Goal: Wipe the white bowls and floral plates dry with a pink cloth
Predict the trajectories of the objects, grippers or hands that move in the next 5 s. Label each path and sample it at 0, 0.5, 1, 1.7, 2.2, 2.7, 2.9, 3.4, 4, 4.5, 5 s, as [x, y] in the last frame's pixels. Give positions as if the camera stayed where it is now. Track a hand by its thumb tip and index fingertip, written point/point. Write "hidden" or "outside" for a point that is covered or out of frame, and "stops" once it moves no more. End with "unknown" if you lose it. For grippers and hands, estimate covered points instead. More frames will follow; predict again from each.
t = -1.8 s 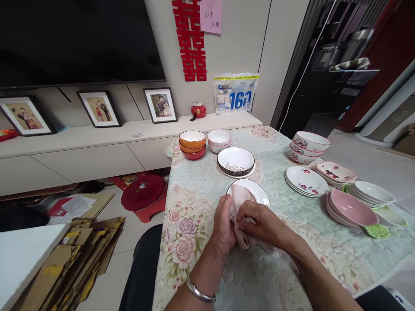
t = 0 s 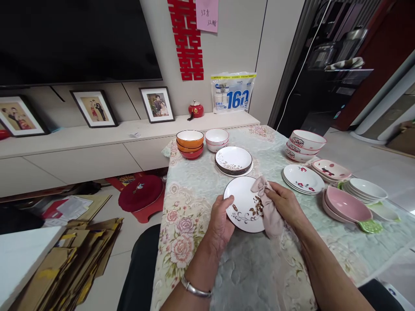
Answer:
white plate with brown floral pattern: [246, 204] [261, 227] [244, 203] [233, 198] [237, 202] [240, 203] [241, 204] [239, 207] [247, 214] [251, 219] [248, 212]
pink cloth: [268, 210] [256, 205] [274, 225] [256, 221] [259, 225] [264, 231] [271, 233] [255, 216] [262, 218] [261, 220] [265, 224]
left hand: [237, 197]/[234, 193] [258, 212]/[257, 201] [238, 198]/[232, 191] [229, 195]/[223, 189] [232, 197]/[226, 190] [236, 198]/[230, 191] [237, 199]/[231, 191] [233, 192]/[234, 191] [231, 191]/[244, 195] [234, 193]/[249, 197] [232, 191]/[245, 194]
right hand: [264, 190]/[258, 185] [258, 194]/[251, 186] [260, 192]/[258, 198] [254, 206]/[244, 193] [258, 208]/[245, 191] [259, 206]/[246, 188] [256, 199]/[247, 191] [252, 197]/[249, 183] [257, 195]/[252, 192] [256, 194]/[253, 193] [262, 194]/[260, 195]

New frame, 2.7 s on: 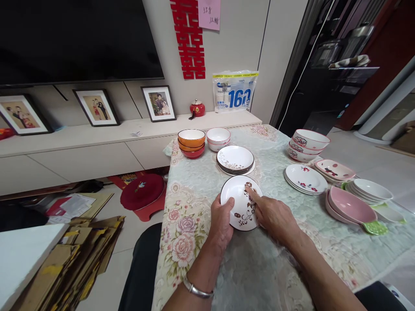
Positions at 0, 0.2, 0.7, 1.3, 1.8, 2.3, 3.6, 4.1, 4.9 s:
white plate with brown floral pattern: [241, 203] [243, 204] [241, 206] [249, 214] [252, 219] [249, 212] [252, 209] [247, 208] [249, 210]
pink cloth: [266, 231] [273, 233] [257, 216] [263, 218] [263, 219] [266, 224] [272, 223] stops
left hand: [237, 198]/[231, 191] [238, 198]/[232, 191] [235, 192]/[235, 191] [232, 191]/[246, 194] [236, 193]/[250, 197] [234, 191]/[247, 194] [238, 195]/[241, 193] [241, 195]/[241, 195] [246, 198]/[246, 197]
right hand: [260, 206]/[248, 187] [258, 199]/[248, 190] [254, 197]/[250, 182] [259, 195]/[254, 191] [258, 194]/[255, 193] [264, 194]/[262, 194] [268, 187]/[269, 195] stops

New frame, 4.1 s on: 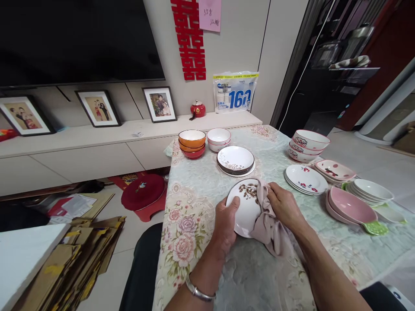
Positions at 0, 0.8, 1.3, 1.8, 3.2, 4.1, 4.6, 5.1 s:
white plate with brown floral pattern: [247, 208] [250, 210] [234, 196] [246, 208] [258, 211] [250, 209] [245, 207] [256, 224]
pink cloth: [269, 223] [271, 221] [267, 228] [259, 226] [261, 241] [257, 235] [272, 238] [272, 233]
left hand: [242, 195]/[241, 195] [246, 198]/[246, 197] [225, 189]/[225, 186] [239, 193]/[242, 192] [237, 193]/[250, 197] [230, 190]/[243, 194] [227, 190]/[240, 192] [253, 201]/[254, 205]
right hand: [265, 188]/[267, 196] [265, 188]/[269, 196] [257, 192]/[262, 204] [252, 198]/[249, 199] [247, 206]/[241, 207] [250, 202]/[248, 206] [262, 202]/[259, 205] [262, 193]/[254, 187]

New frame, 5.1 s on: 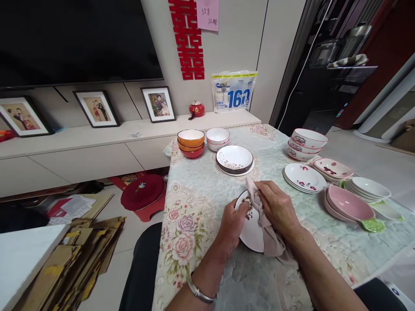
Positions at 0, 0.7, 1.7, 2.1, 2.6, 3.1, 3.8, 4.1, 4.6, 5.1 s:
white plate with brown floral pattern: [254, 222] [245, 207] [242, 205] [245, 203] [245, 206] [246, 204] [236, 198] [243, 205] [243, 206] [247, 204]
pink cloth: [270, 232] [272, 230] [271, 228] [272, 226] [270, 227] [274, 227] [267, 229] [268, 232] [263, 240] [264, 247]
left hand: [251, 200]/[252, 204] [238, 194]/[238, 193] [238, 194]/[237, 195] [241, 195]/[242, 193] [241, 194]/[239, 192] [237, 192]/[241, 191] [224, 188]/[227, 187] [230, 191]/[236, 193] [224, 191]/[237, 192] [226, 192]/[238, 196]
right hand: [260, 192]/[253, 186] [262, 189]/[269, 198] [260, 188]/[268, 199] [262, 187]/[272, 199] [261, 187]/[269, 198] [262, 188]/[274, 198] [257, 192]/[263, 201] [261, 193]/[259, 187] [245, 201]/[240, 201] [238, 214]/[232, 214]

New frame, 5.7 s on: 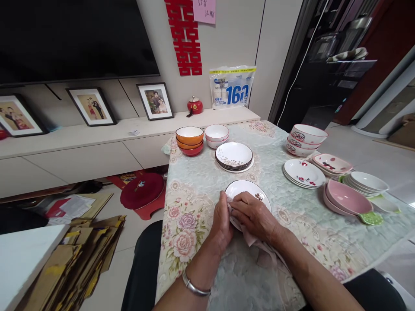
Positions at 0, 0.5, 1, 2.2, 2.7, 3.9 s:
pink cloth: [259, 242] [261, 243] [262, 244] [266, 249] [272, 243] [283, 247]
right hand: [235, 209]/[229, 209] [237, 205]/[232, 205] [236, 206]/[232, 206] [239, 207]/[231, 207] [249, 199]/[246, 199] [259, 205]/[258, 209]

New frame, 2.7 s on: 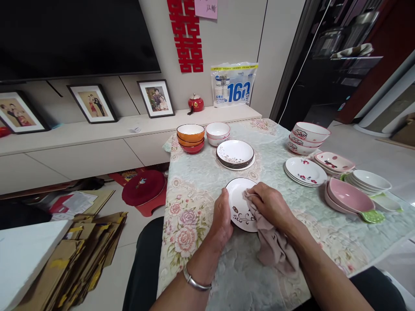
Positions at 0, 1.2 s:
pink cloth: [272, 240] [284, 244]
right hand: [250, 196]/[247, 197] [260, 202]/[259, 206]

